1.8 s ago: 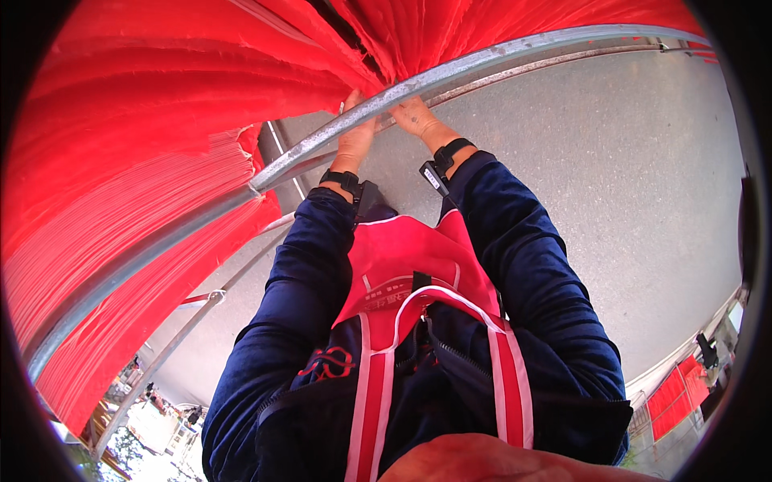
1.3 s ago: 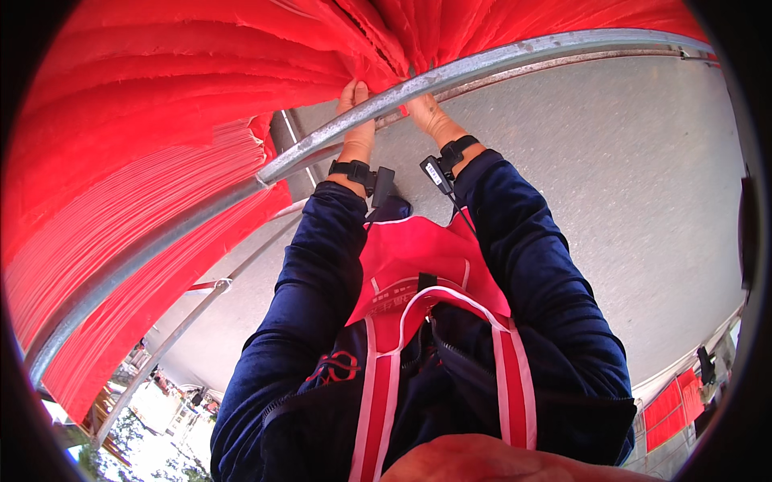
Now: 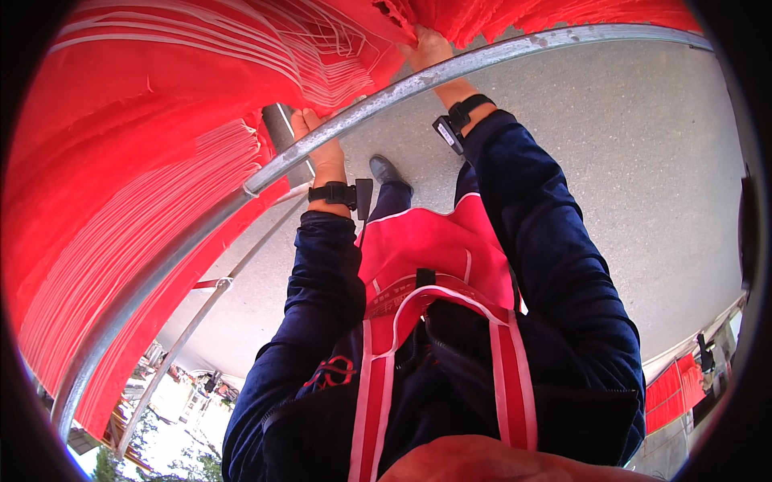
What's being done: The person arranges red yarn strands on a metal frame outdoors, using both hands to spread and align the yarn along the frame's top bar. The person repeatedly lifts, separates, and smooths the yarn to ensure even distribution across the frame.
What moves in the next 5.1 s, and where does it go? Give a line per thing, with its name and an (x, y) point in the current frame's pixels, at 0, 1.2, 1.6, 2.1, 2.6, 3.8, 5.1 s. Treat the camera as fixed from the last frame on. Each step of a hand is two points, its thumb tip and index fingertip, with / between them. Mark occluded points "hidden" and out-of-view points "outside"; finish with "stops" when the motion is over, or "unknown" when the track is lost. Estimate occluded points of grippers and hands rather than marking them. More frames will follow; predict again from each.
bunch of red hanging sheets: (320, 54) (365, 46) (372, 47) (381, 57) (378, 55) (369, 41) hidden
left hand: (306, 108)/(311, 110) (387, 95)/(362, 98) (363, 97)/(359, 89) (318, 102)/(313, 93) (282, 160)/(277, 157) (299, 118)/(285, 112) (141, 115)/(145, 91)
right hand: (395, 42)/(410, 32) (409, 101)/(398, 86) (418, 94)/(408, 86) (467, 59)/(467, 48) (508, 63)/(504, 48) (466, 67)/(465, 62) (331, 62)/(315, 45)

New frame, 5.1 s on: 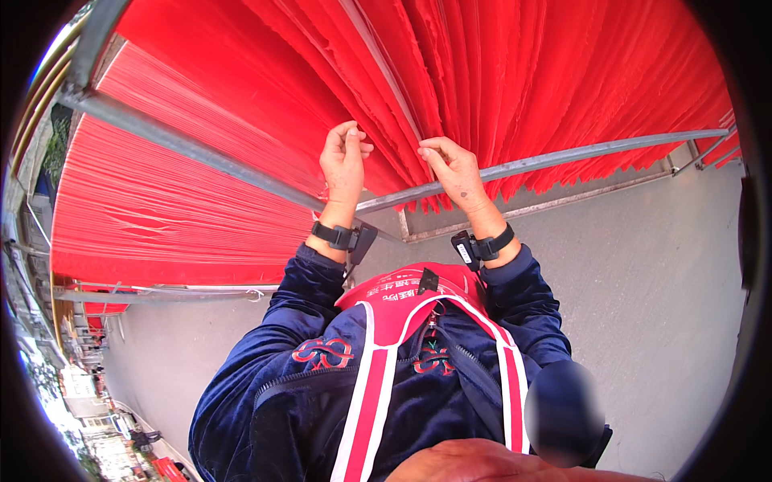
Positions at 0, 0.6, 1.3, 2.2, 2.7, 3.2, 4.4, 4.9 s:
bunch of red hanging sheets: hidden outside outside outside outside outside (319, 18) (322, 27)
left hand: (353, 130)/(356, 124) (324, 37)/(309, 39) (308, 42)/(315, 35) unknown
right hand: (427, 153)/(423, 146) (351, 89)/(344, 66) (315, 30)/(307, 15) unknown

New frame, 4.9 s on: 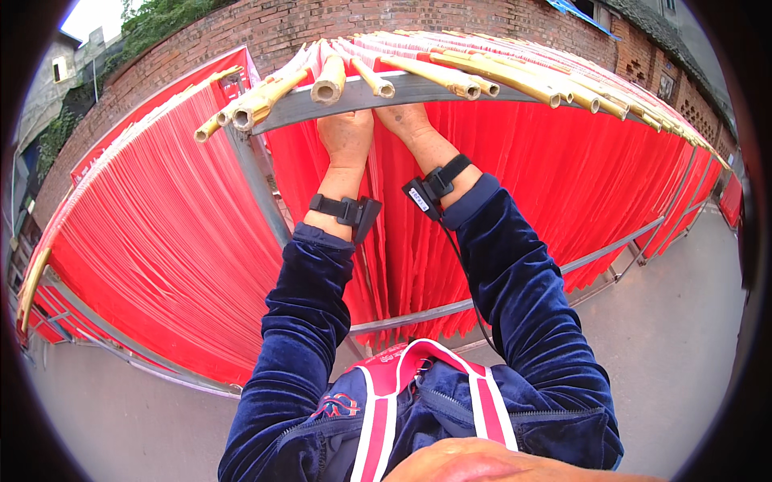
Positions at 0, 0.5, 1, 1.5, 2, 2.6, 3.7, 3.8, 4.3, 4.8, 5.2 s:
bunch of red hanging sheets: (375, 181) (373, 181) (375, 176) (375, 185) (378, 186) (375, 171) (378, 187) (381, 189) (383, 197) stops
left hand: (364, 90)/(356, 89) (362, 86)/(345, 70) (364, 87)/(350, 75) (360, 89)/(349, 69) (373, 132)/(364, 139) (353, 153)/(351, 155) (372, 209)/(369, 207) (374, 212)/(370, 209) (368, 215)/(371, 213) (373, 215)/(367, 217) (338, 208)/(333, 209)
right hand: (371, 89)/(372, 85) (373, 85)/(373, 74) (368, 80)/(371, 63) (368, 74)/(373, 54) (371, 108)/(379, 120) (398, 123)/(399, 136) (382, 208)/(384, 200) (385, 207)/(385, 204) (398, 206)/(395, 201) (398, 203)/(397, 202) (437, 187)/(434, 186)

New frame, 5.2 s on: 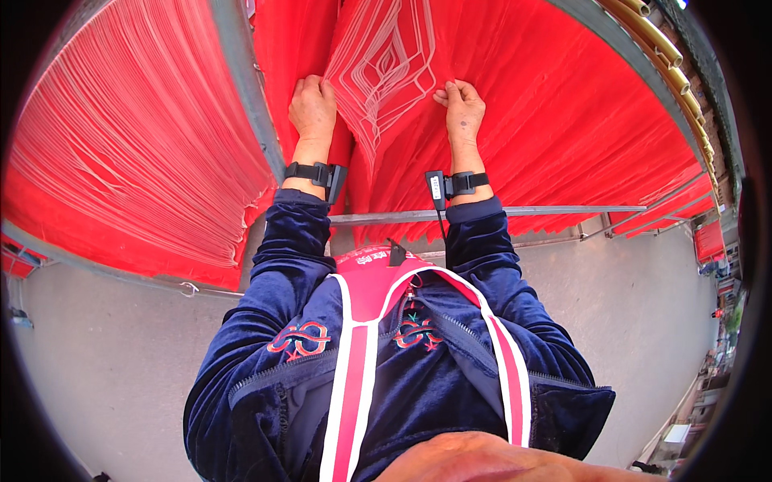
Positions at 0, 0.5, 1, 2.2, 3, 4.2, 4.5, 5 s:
bunch of red hanging sheets: (382, 78) (380, 84) (384, 86) (370, 116) (369, 138) (347, 151) (347, 151) (357, 175)
left hand: (326, 81)/(320, 81) (339, 94)/(333, 97) (377, 119)/(359, 114) (332, 145)/(330, 149) (320, 147)/(315, 149) (352, 222)/(352, 218) (346, 232)/(343, 233) (359, 201)/(352, 198)
right hand: (449, 82)/(446, 80) (426, 94)/(421, 96) (396, 97)/(402, 93) (417, 138)/(415, 138) (434, 143)/(433, 145) (392, 243)/(389, 247) (370, 246)/(368, 245) (364, 211)/(366, 205)

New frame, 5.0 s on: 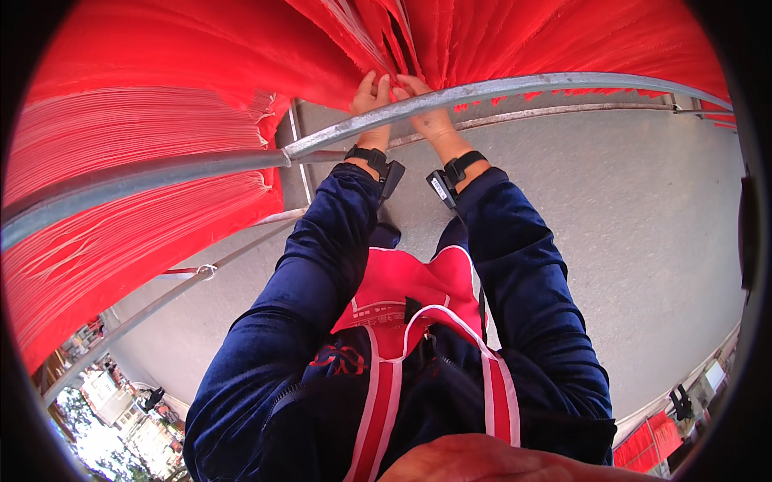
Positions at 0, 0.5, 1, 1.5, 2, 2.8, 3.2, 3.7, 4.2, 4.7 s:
bunch of red hanging sheets: (362, 42) (374, 53) (366, 63) (377, 71) (368, 65) (381, 81) (376, 86) (388, 86) (398, 86) (413, 78)
left hand: (384, 77)/(373, 74) (380, 69)/(378, 74) (319, 91)/(325, 90) (327, 103)/(332, 106) (367, 96)/(359, 97) (390, 115)/(387, 112) (371, 119)/(373, 119) (324, 128)/(326, 124) (307, 132)/(308, 128) (295, 119)/(298, 118)
right hand: (394, 91)/(397, 79) (394, 59)/(397, 61) (446, 48)/(442, 45) (452, 66)/(447, 67) (394, 74)/(399, 69) (395, 103)/(402, 92) (409, 96)/(405, 97) (466, 93)/(463, 90) (491, 108)/(488, 102) (515, 120)/(511, 112)

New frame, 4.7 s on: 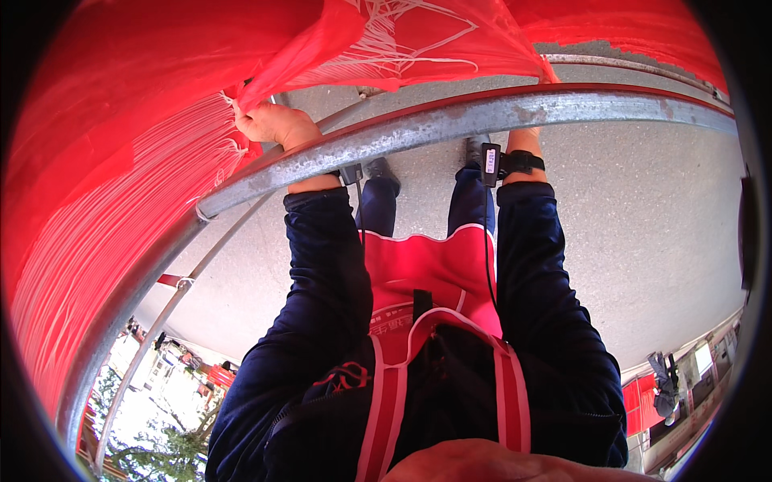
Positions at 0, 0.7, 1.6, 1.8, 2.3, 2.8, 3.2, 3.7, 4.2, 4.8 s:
bunch of red hanging sheets: (386, 48) (397, 37) hidden hidden hidden hidden hidden hidden hidden hidden
left hand: (239, 97)/(244, 92) (373, 100)/(366, 99) (188, 204)/(170, 166) unknown
right hand: (550, 78)/(545, 65) (444, 67)/(444, 63) (479, 126)/(461, 91) (95, 240)/(54, 177) unknown

